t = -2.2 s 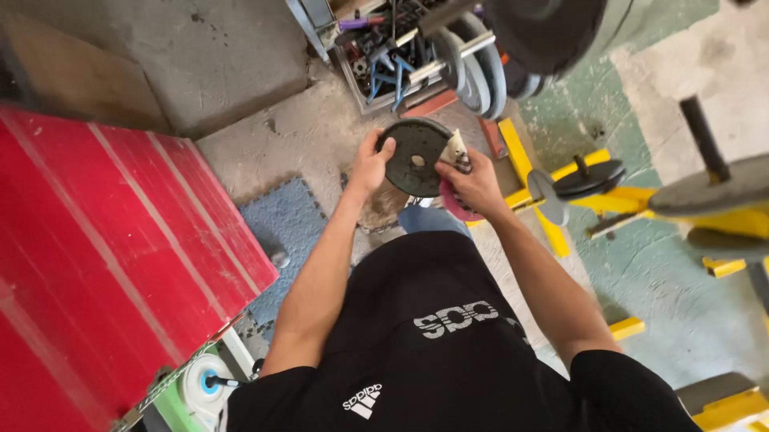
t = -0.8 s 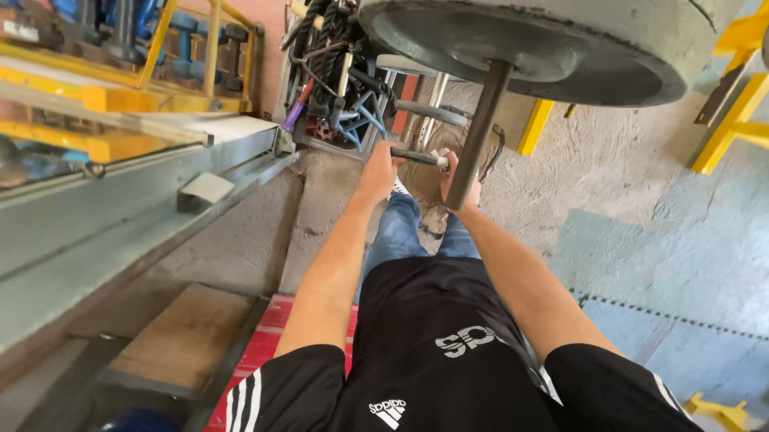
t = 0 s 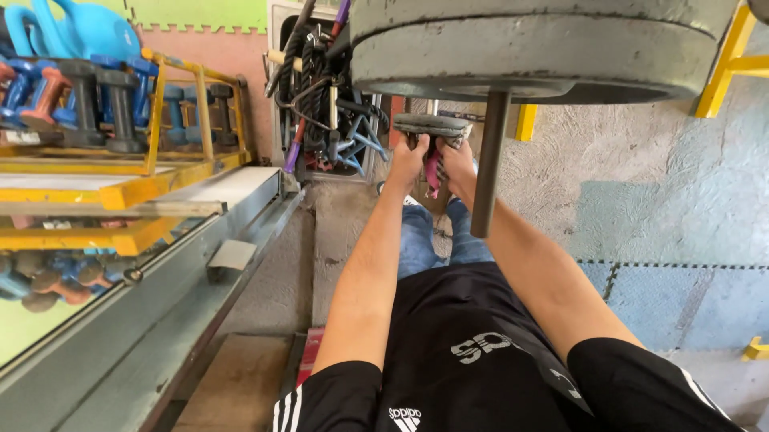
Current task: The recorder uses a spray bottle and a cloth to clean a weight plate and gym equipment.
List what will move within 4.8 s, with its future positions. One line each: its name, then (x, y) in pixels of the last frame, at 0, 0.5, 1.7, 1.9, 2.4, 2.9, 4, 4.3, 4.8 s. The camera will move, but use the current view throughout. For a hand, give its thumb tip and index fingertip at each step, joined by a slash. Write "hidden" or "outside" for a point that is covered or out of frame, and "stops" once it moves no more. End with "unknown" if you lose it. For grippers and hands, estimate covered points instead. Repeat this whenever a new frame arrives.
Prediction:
small dark weight plate: (430, 127) (432, 112) (393, 98) (393, 98) (393, 98) (393, 98) hidden hidden hidden
grey weight plate: (532, 64) (532, 64) (532, 64) (532, 64) (532, 64) (532, 64) (532, 64) (536, 165) (542, 165)
pink patterned cloth: (437, 166) (446, 163) (561, 161) (575, 162) (597, 167) (620, 160) (612, 173) (612, 168) (609, 175)
left hand: (426, 135)/(418, 122) (419, 121)/(410, 109) (507, 138)/(500, 129) (510, 143)/(504, 131) (506, 149)/(502, 139) (508, 157)/(503, 146) (540, 193)/(534, 186) (552, 165)/(537, 156) (564, 163)/(555, 139)
right hand: (438, 138)/(438, 135) (440, 142)/(445, 146) (568, 148)/(566, 147) (584, 147)/(583, 146) (593, 156)/(597, 141) (596, 154)/(604, 125) (592, 172)/(593, 143) (597, 168)/(605, 133) (591, 173)/(589, 156)

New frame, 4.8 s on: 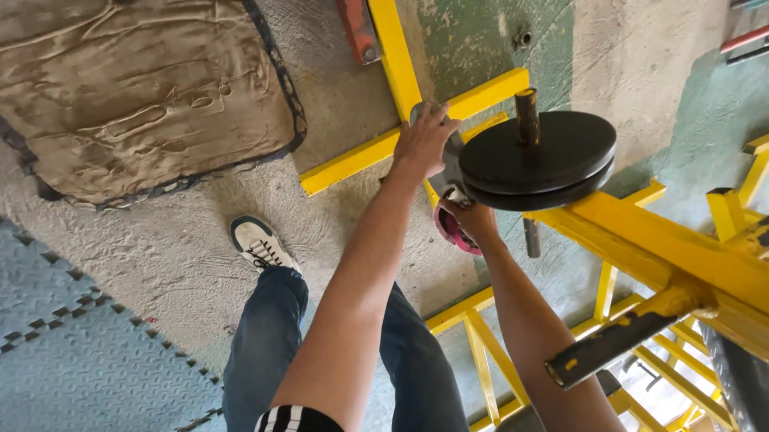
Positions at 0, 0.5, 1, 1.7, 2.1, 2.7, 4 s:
grey weight plate: (447, 149) (461, 147) (454, 153) (393, 176) (391, 162) (350, 197) outside
pink patterned cloth: (454, 223) (460, 207) (450, 207) (392, 227) (393, 227) (369, 258) outside
left hand: (435, 164)/(458, 123) (458, 124)/(474, 105) (448, 119)/(467, 104) (389, 131)/(410, 119) (368, 110)/(374, 105) (325, 138)/(331, 134) outside
right hand: (442, 203)/(457, 181) (462, 184)/(479, 170) (451, 185)/(463, 181) (394, 205)/(408, 204) (394, 204)/(409, 206) (369, 236)/(384, 230) outside

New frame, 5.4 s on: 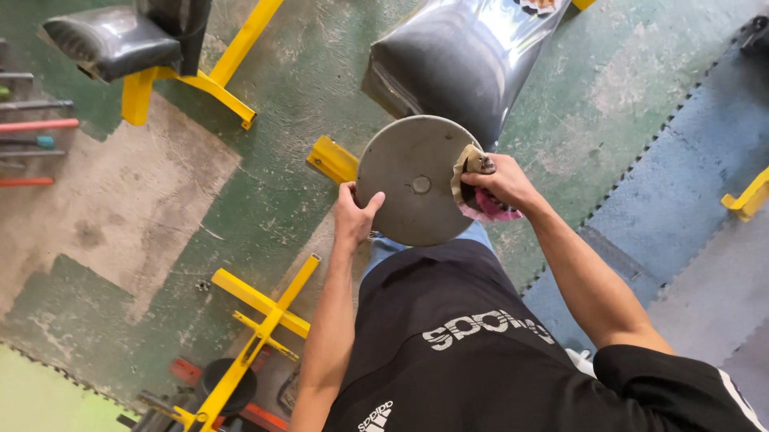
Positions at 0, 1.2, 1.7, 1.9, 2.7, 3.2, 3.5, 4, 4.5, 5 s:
grey weight plate: (421, 182) (461, 106) (439, 88) (439, 88) (439, 88) (439, 88) (439, 88) hidden hidden hidden
pink patterned cloth: (478, 188) (514, 97) (459, 132) (435, 159) (368, 208) (304, 372) outside (326, 388) (304, 335) (283, 295)
spray bottle with teal trigger head: hidden (397, 134) (394, 139) (397, 150) (340, 217) (263, 421) outside outside (292, 410) (303, 378)
left hand: (381, 194)/(361, 185) (429, 135)/(403, 132) (408, 145)/(397, 141) (391, 168)/(386, 162) (358, 251)/(354, 246) (318, 345)/(278, 367) (303, 409)/(277, 426) outside (310, 374)/(299, 371) (321, 350)/(307, 349)
right hand: (467, 178)/(467, 172) (499, 89)/(508, 87) (448, 131)/(443, 121) (423, 159)/(411, 147) (375, 207)/(365, 196) (307, 370)/(300, 367) outside (314, 398)/(313, 385) (303, 335)/(301, 334) (292, 294)/(281, 301)

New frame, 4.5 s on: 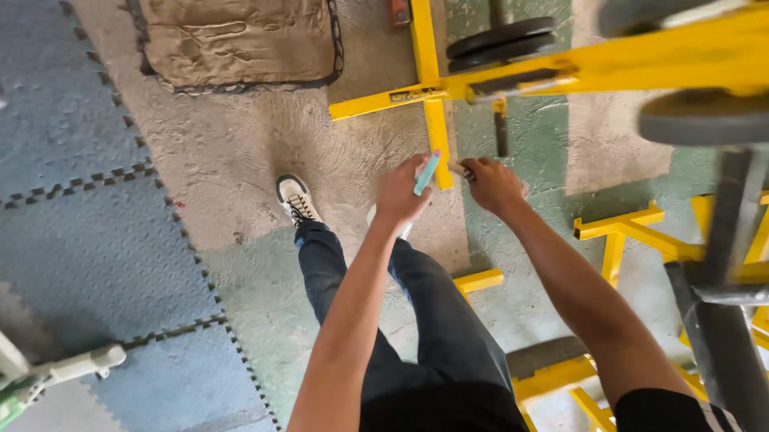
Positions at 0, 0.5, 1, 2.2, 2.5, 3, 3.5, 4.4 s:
pink patterned cloth: (463, 172) (492, 117) (488, 119) (442, 130) (427, 143) (446, 163) (410, 125) (420, 132)
spray bottle with teal trigger head: (423, 178) (410, 171) (413, 170) (396, 162) (399, 161) (406, 165) (408, 159) (414, 162)
left hand: (424, 186)/(429, 159) (416, 179)/(420, 148) (417, 173)/(418, 154) (403, 162)/(401, 147) (407, 164)/(406, 150) (409, 167)/(405, 163) (412, 161)/(403, 141) (417, 166)/(411, 143)
right hand: (470, 176)/(462, 162) (481, 127)/(479, 102) (471, 131)/(462, 125) (439, 121)/(437, 125) (409, 135)/(419, 140) (440, 143)/(447, 148) (412, 138)/(409, 113) (418, 146)/(401, 130)

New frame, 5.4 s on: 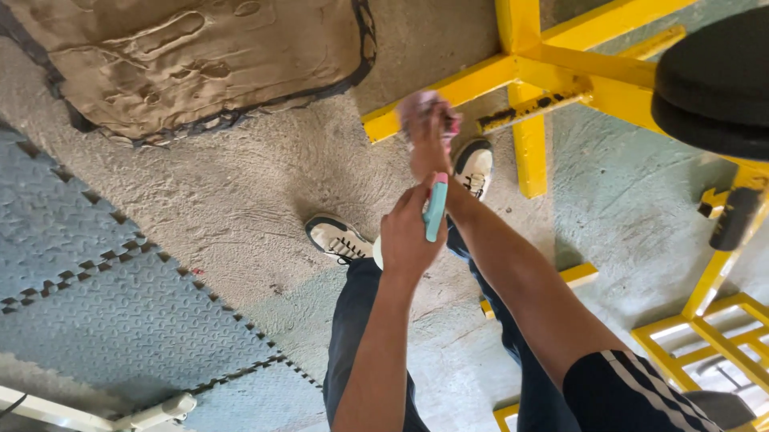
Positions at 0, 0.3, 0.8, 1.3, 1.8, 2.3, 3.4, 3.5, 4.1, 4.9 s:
pink patterned cloth: (429, 119) (442, 132) (549, 173) (505, 142) (499, 177) (500, 198) (609, 206) (686, 215) (649, 178) (554, 180)
spray bottle with teal trigger head: (433, 211) (432, 224) (473, 258) (474, 266) (480, 265) (478, 264) (487, 305) (504, 323) (523, 363) (537, 361)
left hand: (440, 215)/(431, 171) (439, 227)/(432, 189) (476, 265)/(475, 243) (475, 276)/(470, 236) (482, 274)/(482, 232) (478, 272)/(480, 238) (494, 308)/(500, 265) (512, 327)/(521, 281) (524, 364)/(545, 320) (539, 363)/(560, 315)
right hand: (427, 150)/(410, 108) (449, 148)/(438, 121) (554, 190)/(564, 162) (514, 156)/(494, 130) (495, 191)/(500, 160) (488, 211)/(503, 182) (609, 236)/(635, 207) (677, 247)/(723, 212) (613, 173)/(647, 128) (608, 165)/(601, 143)

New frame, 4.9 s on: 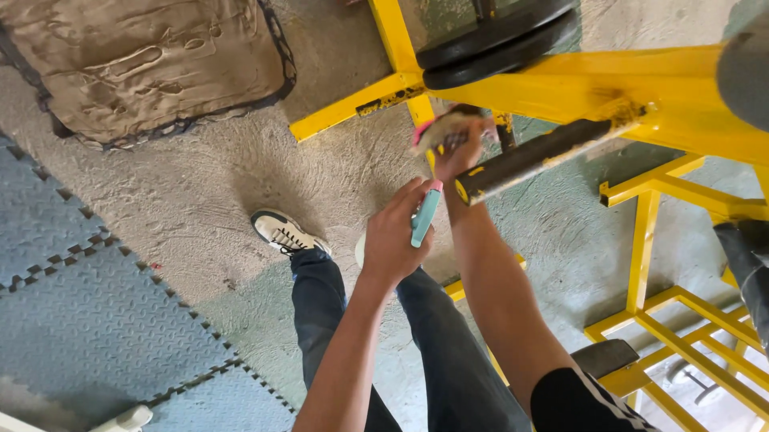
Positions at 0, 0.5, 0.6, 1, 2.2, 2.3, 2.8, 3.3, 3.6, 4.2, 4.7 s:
pink patterned cloth: (447, 134) (458, 120) (449, 118) (471, 139) (475, 115) (468, 102) (444, 101) (446, 93) (463, 25) (462, 76) (481, 46)
spray bottle with teal trigger head: (423, 217) (421, 215) (421, 212) (418, 214) (396, 211) (398, 209) (391, 169) (403, 156) (407, 160) (419, 109) (437, 77)
left hand: (426, 221)/(431, 180) (422, 219)/(429, 180) (421, 215)/(429, 178) (418, 218)/(427, 181) (405, 212)/(401, 177) (407, 212)/(401, 176) (400, 180)/(396, 151) (408, 165)/(404, 115) (416, 165)/(406, 114) (430, 112)/(428, 91) (446, 81)/(450, 40)
right hand: (477, 119)/(473, 107) (488, 120)/(475, 105) (480, 113)/(467, 103) (488, 147)/(485, 133) (465, 128)/(462, 92) (459, 111)/(457, 75) (457, 121)/(450, 104) (450, 126)/(458, 106) (453, 39)/(466, 28) (429, 71)/(466, 70) (451, 63)/(466, 35)

